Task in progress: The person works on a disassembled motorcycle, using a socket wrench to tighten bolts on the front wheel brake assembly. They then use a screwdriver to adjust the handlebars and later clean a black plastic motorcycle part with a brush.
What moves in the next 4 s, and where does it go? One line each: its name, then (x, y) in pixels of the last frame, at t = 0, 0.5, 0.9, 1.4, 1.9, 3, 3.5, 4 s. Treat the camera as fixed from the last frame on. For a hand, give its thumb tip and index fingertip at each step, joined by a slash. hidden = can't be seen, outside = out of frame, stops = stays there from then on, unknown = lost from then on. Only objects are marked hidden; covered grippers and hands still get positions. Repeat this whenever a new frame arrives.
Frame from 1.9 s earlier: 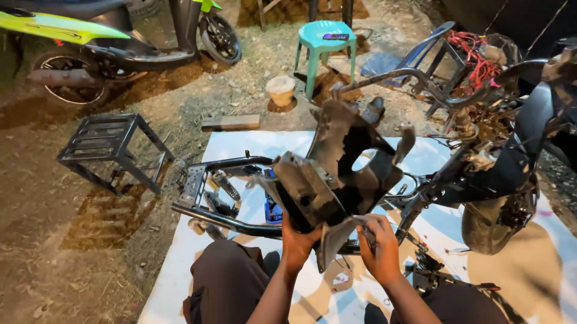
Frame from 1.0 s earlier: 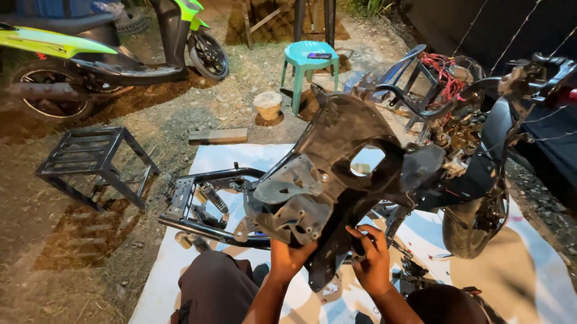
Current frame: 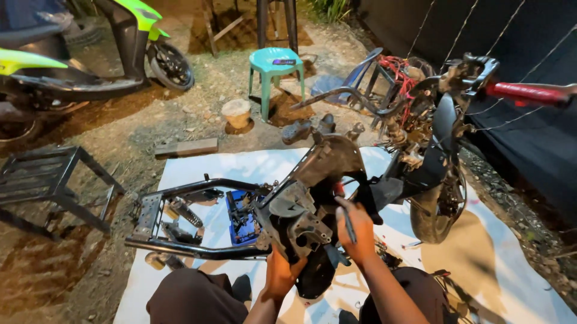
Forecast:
black plastic motorcycle body panel: (314, 209) (316, 211) (304, 201) (303, 200) (314, 201) (305, 200) (302, 201) (310, 206)
black brush with red collar: (343, 207) (344, 209) (333, 229) (347, 224) (326, 249) (342, 242) (338, 232) (324, 237)
left hand: (302, 256)/(288, 236) (301, 256)/(289, 239) (292, 249)/(280, 230) (290, 250)/(264, 221) (287, 246)/(271, 218) (283, 243)/(266, 217) (282, 239)/(258, 214) (289, 242)/(268, 213)
right hand: (341, 210)/(339, 198) (344, 215)/(335, 207) (334, 227)/(329, 225) (343, 220)/(339, 221) (336, 235)/(331, 242) (352, 233)/(344, 240) (339, 231)/(337, 227) (317, 235)/(319, 240)

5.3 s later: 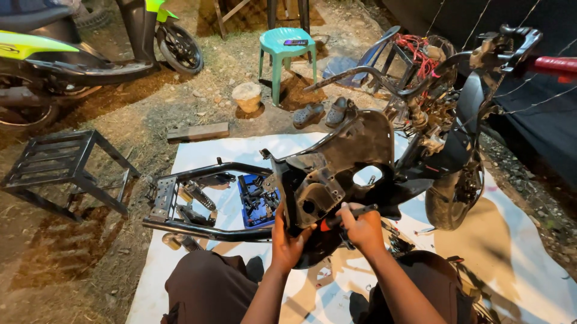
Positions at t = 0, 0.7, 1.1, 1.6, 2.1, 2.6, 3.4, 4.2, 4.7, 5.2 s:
black plastic motorcycle body panel: (332, 182) (327, 181) (327, 188) (329, 194) (323, 193) (318, 185) (328, 191) (348, 204) (345, 200) (344, 212)
black brush with red collar: (341, 219) (354, 207) (372, 218) (390, 198) (398, 189) (401, 187) (358, 193) (399, 184) (380, 191) (381, 180)
left hand: (314, 227)/(287, 199) (310, 225)/(285, 200) (308, 225)/(284, 196) (300, 229)/(285, 198) (297, 226)/(279, 196) (294, 227)/(272, 198) (308, 230)/(285, 201) (311, 237)/(299, 206) (308, 235)/(297, 204) (306, 239)/(301, 206)
right hand: (342, 207)/(339, 216) (351, 206)/(348, 207) (355, 209)/(355, 218) (385, 192)/(381, 193) (394, 185)/(394, 189) (397, 187)/(396, 186) (362, 190)/(360, 188) (420, 180)/(404, 181) (400, 179)/(384, 185) (398, 174)/(383, 176)

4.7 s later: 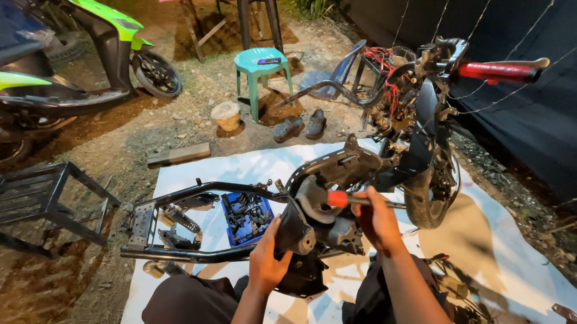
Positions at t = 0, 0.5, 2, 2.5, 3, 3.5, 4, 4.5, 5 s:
black plastic motorcycle body panel: (323, 212) (322, 223) (321, 231) (321, 224) (325, 218) (328, 225) (327, 227) (328, 230) (322, 229)
black brush with red collar: (355, 201) (356, 191) (350, 182) (350, 188) (343, 203) (354, 205) (353, 219) (357, 208) (370, 186)
left hand: (289, 249)/(276, 218) (287, 253)/(280, 220) (290, 257)/(284, 225) (290, 255)/(278, 223) (287, 257)/(277, 228) (285, 258)/(279, 233) (282, 258)/(273, 238) (281, 261)/(279, 235) (280, 260)/(279, 233)
right hand: (373, 188)/(358, 195) (370, 183)/(357, 187) (345, 204)/(340, 194) (336, 207)/(338, 197) (341, 228)/(334, 215) (345, 226)/(341, 211) (343, 241)/(337, 225) (346, 227)/(344, 213) (353, 206)/(349, 198)

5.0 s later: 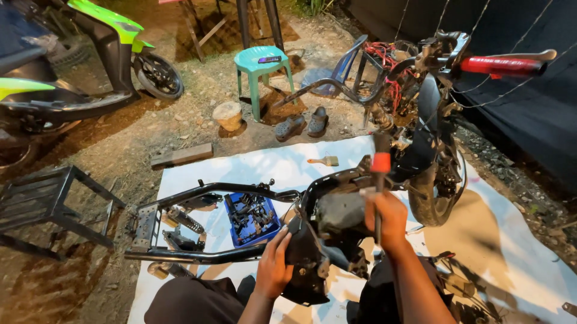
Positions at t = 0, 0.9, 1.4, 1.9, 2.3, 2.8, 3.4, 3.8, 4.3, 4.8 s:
black plastic motorcycle body panel: (332, 229) (320, 227) (327, 222) (337, 235) (335, 243) (329, 229) (302, 215) (290, 224) (289, 219) (290, 217)
black brush with red collar: (380, 184) (355, 179) (344, 189) (365, 181) (354, 177) (328, 146) (374, 200) (355, 207) (318, 213) (304, 215)
left hand: (290, 261)/(289, 234) (296, 259)/(277, 231) (301, 259)/(282, 232) (301, 268)/(294, 236) (301, 272)/(296, 238) (298, 271)/(286, 239) (287, 256)/(266, 237) (246, 240)/(272, 232) (264, 243)/(273, 233) (268, 253)/(263, 245)
right hand: (363, 205)/(359, 197) (336, 203)/(343, 188) (341, 215)/(333, 197) (362, 203)/(354, 190) (364, 197)/(349, 185) (320, 172)/(319, 154) (405, 188)/(380, 185) (377, 194)/(356, 198) (313, 228)/(309, 219) (298, 224)/(298, 225)

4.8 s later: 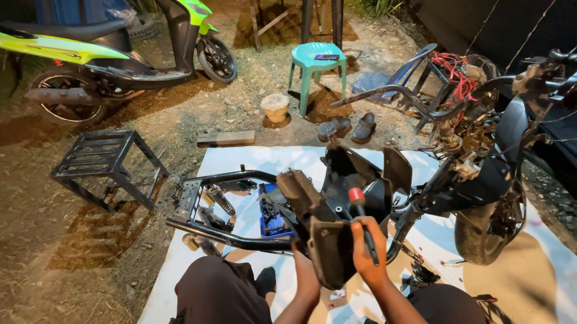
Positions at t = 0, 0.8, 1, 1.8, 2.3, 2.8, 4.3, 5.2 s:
black plastic motorcycle body panel: (341, 212) (380, 226) (377, 243) (358, 272) (340, 246) (311, 203) (318, 215) (326, 165)
black brush with red collar: (362, 214) (438, 203) (430, 217) (371, 265) (441, 212) (413, 217) (395, 220) (398, 187)
left hand: (314, 243)/(308, 233) (269, 207)/(269, 202) (271, 208)/(269, 197) (307, 242)/(295, 236) (288, 230)/(279, 235) (269, 211)/(264, 225) (271, 225)/(276, 216) (309, 179)/(305, 174)
right hand: (355, 223)/(354, 223) (457, 214)/(445, 216) (451, 228)/(439, 232) (382, 284)/(379, 273) (455, 217)/(442, 216) (403, 217)/(403, 215) (381, 226)/(383, 217) (387, 187)/(392, 184)

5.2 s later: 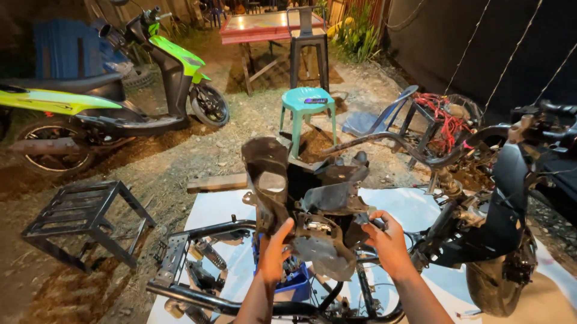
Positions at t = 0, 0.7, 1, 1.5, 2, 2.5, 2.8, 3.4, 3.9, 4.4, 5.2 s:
black plastic motorcycle body panel: (307, 207) (281, 207) (249, 197) (242, 205) (235, 209) (238, 207) (237, 209) (237, 209) (234, 208) (244, 205) (258, 203)
black brush with red collar: (377, 223) (393, 206) (341, 228) (336, 232) (322, 243) (324, 244) (323, 244) (324, 243) (324, 244) (317, 234) (326, 228)
left hand: (291, 223)/(287, 217) (282, 235)/(283, 230) (263, 230)/(257, 221) (251, 232)/(256, 224) (246, 236)/(250, 226) (256, 232)/(256, 228) (253, 232)/(253, 227) (250, 233)/(255, 236) (250, 231)/(251, 227) (258, 230)/(254, 223) (268, 236)/(266, 228)
right hand: (367, 224)/(371, 220) (400, 206)/(388, 207) (368, 224)/(353, 227) (342, 234)/(334, 230) (328, 241)/(319, 241) (331, 241)/(322, 242) (331, 241)/(322, 241) (331, 241)/(322, 240) (333, 242)/(323, 243) (324, 242)/(317, 234) (332, 236)/(328, 229)

